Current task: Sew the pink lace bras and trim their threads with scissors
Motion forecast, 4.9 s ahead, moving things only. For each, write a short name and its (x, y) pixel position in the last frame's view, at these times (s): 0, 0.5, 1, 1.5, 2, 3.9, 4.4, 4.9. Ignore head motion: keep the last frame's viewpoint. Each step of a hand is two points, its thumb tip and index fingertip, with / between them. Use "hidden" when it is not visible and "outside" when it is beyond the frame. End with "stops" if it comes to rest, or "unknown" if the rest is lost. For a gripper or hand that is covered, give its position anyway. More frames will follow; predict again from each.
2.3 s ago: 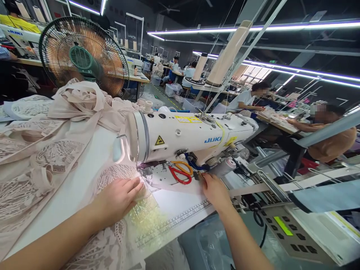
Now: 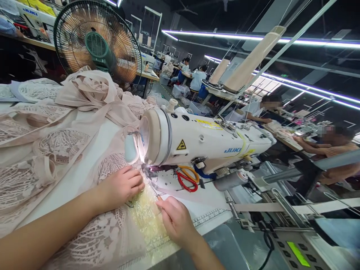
pink lace bra: (110, 208) (109, 204) (108, 201) (106, 196) (106, 191) (102, 185) outside outside
red and yellow scissors: (186, 178) (186, 178) (186, 178) (186, 178) (186, 178) (178, 175) outside outside
wooden-handled awl: (158, 197) (158, 196) (159, 197) (192, 186) (204, 187) hidden (207, 188) (207, 188)
left hand: (138, 187)/(146, 189) (137, 182)/(144, 183) (132, 177)/(143, 178) (132, 171)/(141, 173) (128, 171)/(138, 167) (121, 160)/(123, 166) (119, 237)/(114, 238) (129, 240)/(143, 220)
right hand: (166, 209)/(156, 207) (165, 207)/(155, 204) (167, 208)/(157, 204) (196, 194)/(187, 188) (207, 192)/(201, 184) (177, 175)/(179, 173) outside outside

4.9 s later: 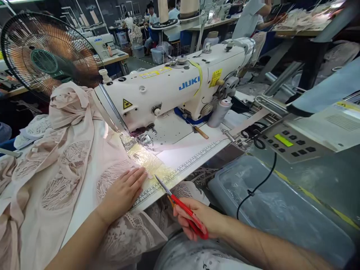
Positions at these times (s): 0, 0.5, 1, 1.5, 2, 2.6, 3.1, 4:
pink lace bra: (121, 210) (121, 209) (121, 211) (124, 209) (120, 203) (119, 203) (120, 199) (122, 199)
red and yellow scissors: (180, 206) (174, 206) (185, 197) (176, 136) stops
left hand: (142, 188)/(148, 175) (142, 188)/(149, 178) (144, 188)/(147, 175) (137, 172)/(139, 176) (131, 169)/(131, 174) (136, 170)/(134, 179) (135, 169)/(132, 177) (138, 170)/(138, 175)
right hand: (175, 206)/(176, 214) (168, 198)/(167, 216) (179, 199)/(187, 201) (177, 138)/(180, 135) (141, 166)/(145, 177) (134, 171)/(144, 177) (139, 171)/(145, 175) (137, 166)/(142, 173)

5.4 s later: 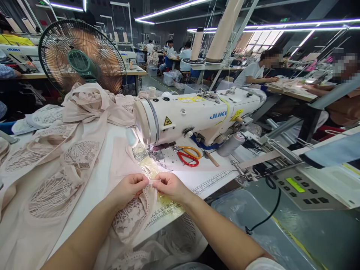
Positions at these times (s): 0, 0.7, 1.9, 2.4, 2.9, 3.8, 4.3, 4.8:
pink lace bra: (130, 216) (132, 215) outside hidden outside outside outside outside
left hand: (152, 179)/(145, 187) (154, 181)/(147, 187) (132, 196)/(128, 205) unknown
right hand: (151, 184)/(156, 188) (152, 181)/(155, 187) outside unknown

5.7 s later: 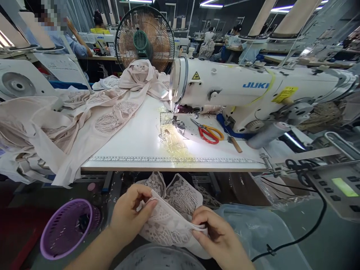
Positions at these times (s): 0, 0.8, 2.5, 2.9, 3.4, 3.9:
pink lace bra: (169, 227) (169, 210) (163, 208) (162, 208) (168, 222) (166, 228)
left hand: (150, 200)/(150, 197) (147, 205)/(144, 209) (141, 202)/(138, 204) (139, 206)/(139, 209) (146, 198)/(146, 205) (141, 205)/(149, 187)
right hand: (194, 228)/(194, 231) (195, 223)/(192, 222) (186, 219)/(182, 214) (186, 216)/(183, 212) (186, 225)/(185, 221) (187, 225)/(187, 221)

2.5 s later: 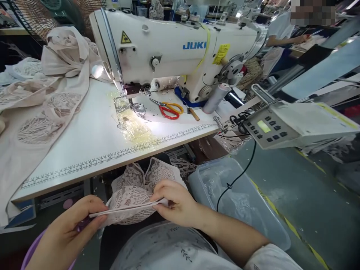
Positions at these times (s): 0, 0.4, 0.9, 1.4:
pink lace bra: (132, 206) (131, 207) (138, 218) (137, 225)
left hand: (104, 213)/(104, 215) (104, 217)/(106, 220) (107, 207)/(111, 213) (103, 217)/(109, 193)
right hand: (156, 206)/(151, 203) (156, 203)/(151, 201) (157, 212)/(157, 207) (158, 210)/(159, 205)

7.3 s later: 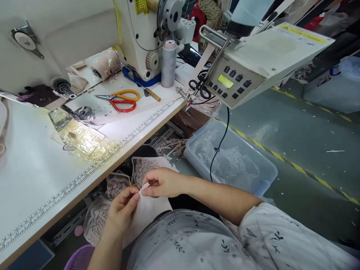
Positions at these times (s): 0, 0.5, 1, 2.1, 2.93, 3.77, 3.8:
pink lace bra: (127, 218) (115, 218) (113, 228) (102, 235) (121, 230) (107, 232) (108, 232)
red and yellow scissors: (120, 99) (120, 99) (117, 95) (170, 203) (171, 187) (151, 214) (147, 219)
left hand: (138, 193)/(140, 195) (139, 193)/(140, 195) (132, 206)/(134, 206) (136, 200)/(137, 202) (132, 218)/(141, 216) (131, 224)/(137, 228) (132, 223)/(137, 227)
right hand: (140, 194)/(145, 192) (136, 169)/(140, 169) (123, 105)/(126, 101) (161, 217)/(175, 204) (160, 200)/(167, 198) (150, 218)/(160, 209) (147, 227)/(156, 216)

